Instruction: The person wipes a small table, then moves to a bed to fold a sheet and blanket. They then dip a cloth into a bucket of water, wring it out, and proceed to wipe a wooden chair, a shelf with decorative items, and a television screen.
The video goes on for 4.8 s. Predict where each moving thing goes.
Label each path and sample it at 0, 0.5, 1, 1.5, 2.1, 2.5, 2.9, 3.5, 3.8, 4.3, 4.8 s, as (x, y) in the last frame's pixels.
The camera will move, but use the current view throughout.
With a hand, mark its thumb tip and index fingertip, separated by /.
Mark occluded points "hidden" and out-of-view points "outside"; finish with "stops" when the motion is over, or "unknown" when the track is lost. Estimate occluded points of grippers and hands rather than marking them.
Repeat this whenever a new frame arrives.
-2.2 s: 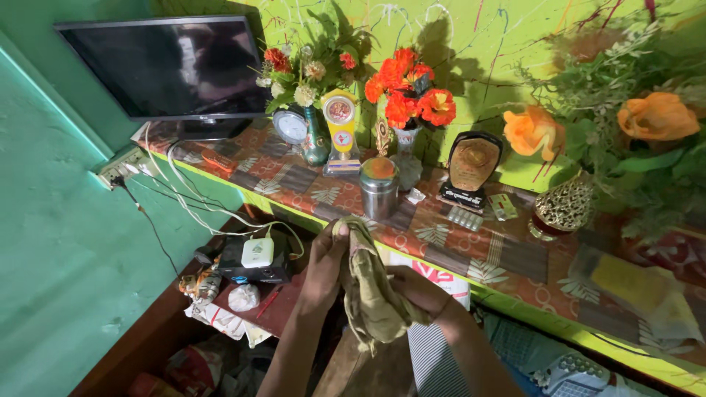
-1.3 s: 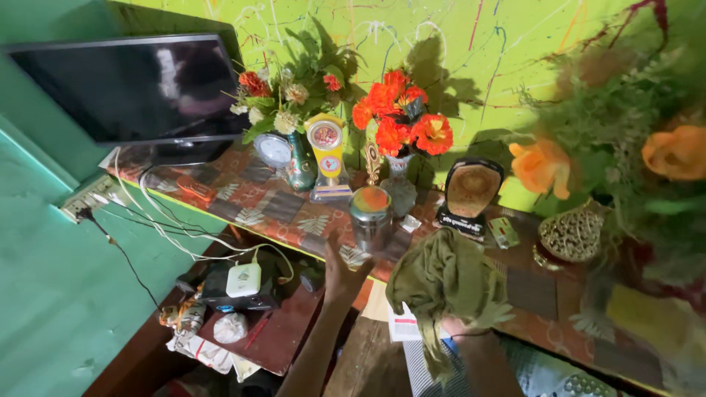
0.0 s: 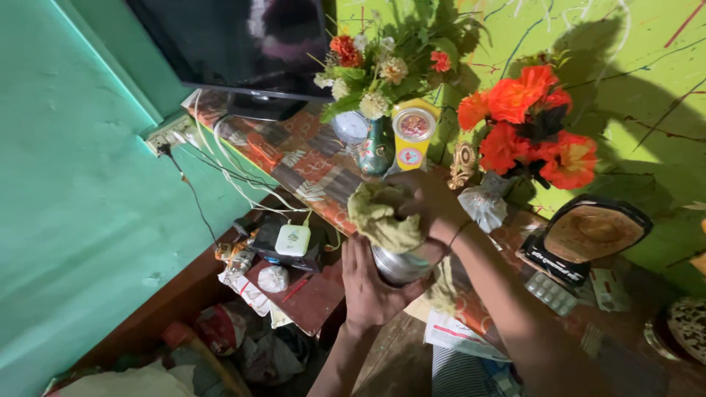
olive green cloth: (386, 218) (389, 217) (399, 234) (399, 272) (379, 220) (412, 219) (400, 224) (406, 257) (394, 299) (403, 285) (434, 299)
steel canister with lid: (399, 251) (330, 238) (326, 254) (327, 223) (319, 213) (339, 222) (333, 201) (349, 200) (378, 225) (328, 224) (394, 261)
left hand: (431, 275)/(377, 232) (358, 264)/(313, 220) (326, 277)/(319, 228) (305, 230)/(291, 184) (325, 236)/(306, 201) (307, 233)/(324, 203) (337, 219)/(309, 180) (359, 237)/(308, 170) (403, 273)/(331, 200) (367, 256)/(300, 214) (403, 294)/(375, 230)
right hand: (393, 211)/(380, 189) (392, 210)/(376, 206) (392, 224)/(368, 217) (391, 237)/(367, 233) (397, 221)/(381, 216) (409, 206)/(397, 201) (403, 215)/(386, 208) (398, 203)/(376, 197) (394, 229)/(371, 225) (393, 280)/(390, 254) (423, 250)/(404, 245)

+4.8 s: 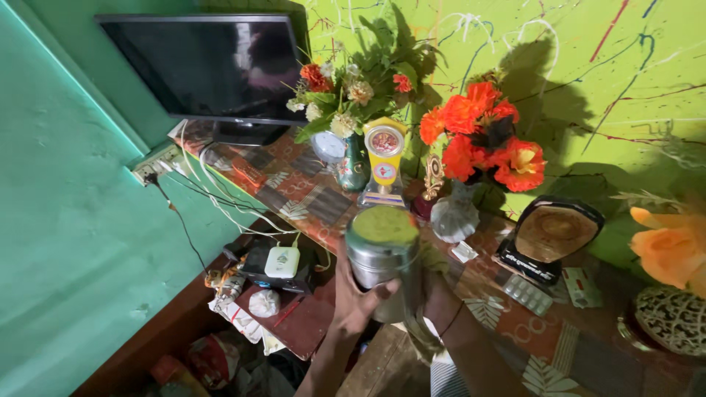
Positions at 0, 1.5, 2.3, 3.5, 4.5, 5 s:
olive green cloth: (425, 298) (420, 302) outside outside (444, 358) (392, 273)
steel canister with lid: (383, 256) (417, 217) (507, 289) outside outside hidden
left hand: (392, 284)/(364, 231) (432, 250)/(382, 192) (510, 326)/(491, 260) outside (412, 357)/(430, 349) (333, 311)/(330, 296)
right hand: (412, 252)/(393, 248) (425, 258)/(419, 257) outside outside (455, 342)/(456, 318) (400, 272)/(410, 243)

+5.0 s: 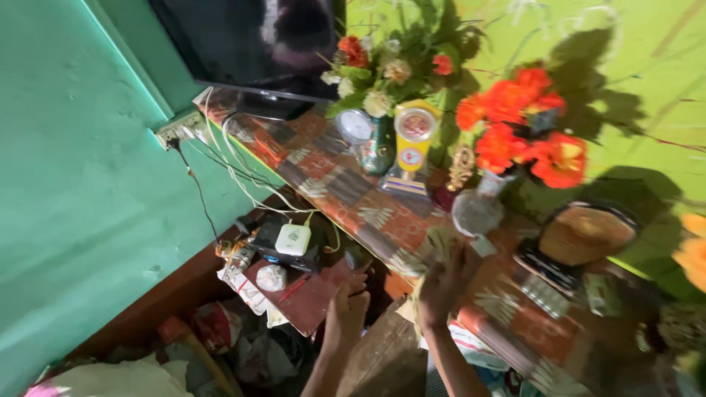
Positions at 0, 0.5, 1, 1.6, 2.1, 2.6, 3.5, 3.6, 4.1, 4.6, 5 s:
olive green cloth: (434, 265) (367, 223) (335, 191) (340, 167) (335, 132) (322, 139) (259, 128) (261, 133) (270, 152) (322, 194) (373, 242)
orange remote control: (264, 144) (264, 144) (264, 144) (274, 142) (269, 136) (264, 134) (248, 152) (247, 153) (251, 168) (241, 198) (285, 198)
left hand: (365, 294)/(362, 280) (333, 242)/(322, 211) (316, 219)/(319, 196) (297, 162)/(290, 144) (295, 167)/(286, 143) (296, 156)/(281, 138) (274, 158)/(261, 154) (274, 161)/(260, 156) (253, 190)/(245, 175) (240, 212)/(232, 203) (286, 209)/(275, 201)
right hand: (441, 265)/(457, 237) (352, 208)/(364, 186) (323, 178)/(327, 153) (319, 167)/(320, 150) (322, 129)/(321, 111) (311, 147)/(300, 136) (246, 139)/(230, 127) (250, 146)/(232, 137) (266, 160)/(261, 167) (320, 198)/(321, 204) (380, 232)/(379, 244)

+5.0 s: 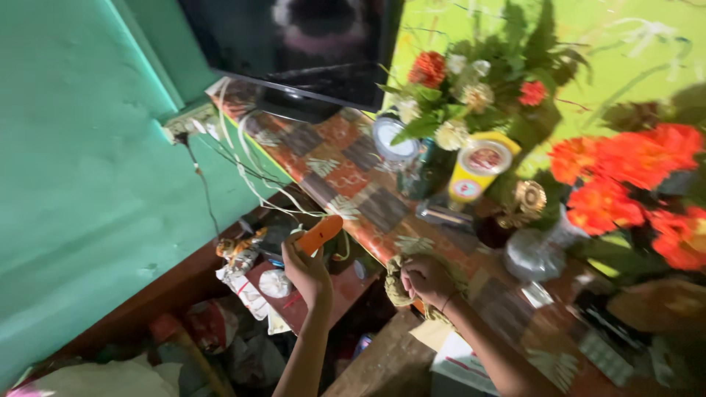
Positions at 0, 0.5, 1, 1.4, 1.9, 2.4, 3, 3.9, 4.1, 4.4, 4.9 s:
olive green cloth: (406, 285) (518, 376) (466, 275) (463, 285) (439, 286) (351, 291) (292, 313) (317, 279) (321, 255) (321, 234) (343, 157)
orange remote control: (318, 236) (357, 244) (361, 245) (416, 235) hidden hidden (435, 259) stops
left hand: (314, 244)/(303, 235) (363, 258)/(347, 248) (359, 260)/(353, 245) (434, 278)/(434, 256) (398, 282)/(425, 279) (316, 286)/(311, 287) (264, 266)/(270, 282) (275, 281)/(260, 248) (303, 254)/(303, 232) (315, 216)/(314, 204) (327, 168)/(330, 161)
right hand: (414, 273)/(412, 288) (510, 334)/(513, 348) (490, 260)/(481, 256) (485, 263)/(466, 256) (461, 258)/(442, 243) (391, 246)/(382, 249) (345, 255)/(337, 222) (346, 254)/(327, 238) (332, 244)/(321, 240) (342, 211)/(345, 195) (348, 162)/(356, 135)

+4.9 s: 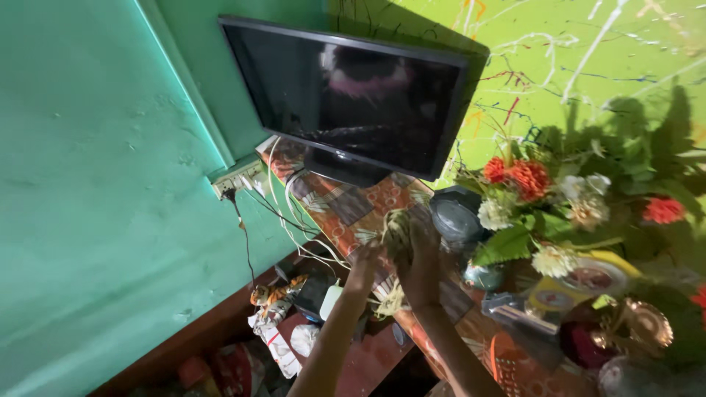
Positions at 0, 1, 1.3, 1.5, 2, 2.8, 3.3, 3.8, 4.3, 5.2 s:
olive green cloth: (395, 243) (413, 197) (408, 191) (410, 185) (394, 177) (384, 176) (379, 170) (372, 173) (360, 176) (351, 169)
left hand: (374, 249)/(376, 236) (375, 237)/(359, 217) (366, 233)/(358, 215) (361, 212)/(350, 191) (364, 187)/(347, 170) (362, 188)/(344, 169) (366, 192)/(346, 170) (370, 189)/(348, 170) (355, 191)/(337, 171) (357, 189)/(352, 165)
right hand: (401, 249)/(412, 219) (392, 201)/(412, 179) (376, 193)/(405, 172) (383, 189)/(393, 167) (369, 185)/(386, 158) (379, 190)/(393, 172) (368, 166)/(383, 159) (371, 177)/(378, 163) (376, 197)/(369, 174) (359, 187)/(362, 170)

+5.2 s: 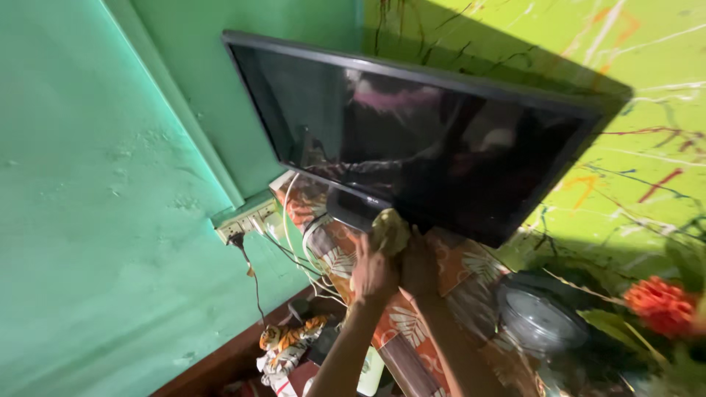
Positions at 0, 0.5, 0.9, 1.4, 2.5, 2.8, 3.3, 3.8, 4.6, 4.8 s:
olive green cloth: (387, 232) (362, 224) (343, 213) (337, 208) (325, 204) (326, 212) (370, 247) (387, 323) outside outside
left hand: (394, 259)/(389, 226) (370, 242)/(368, 215) (358, 221)/(349, 195) (356, 205)/(343, 192) (332, 202)/(314, 202) (325, 215)/(320, 213) (376, 266)/(360, 251) (404, 330)/(394, 293) outside outside
right hand: (396, 255)/(400, 232) (400, 251)/(399, 225) (401, 255)/(397, 221) (400, 255)/(398, 221) (399, 251)/(398, 219) (400, 254)/(399, 222) (396, 251)/(400, 224) (409, 249)/(399, 221) (320, 347)/(305, 345) (316, 389)/(317, 331)

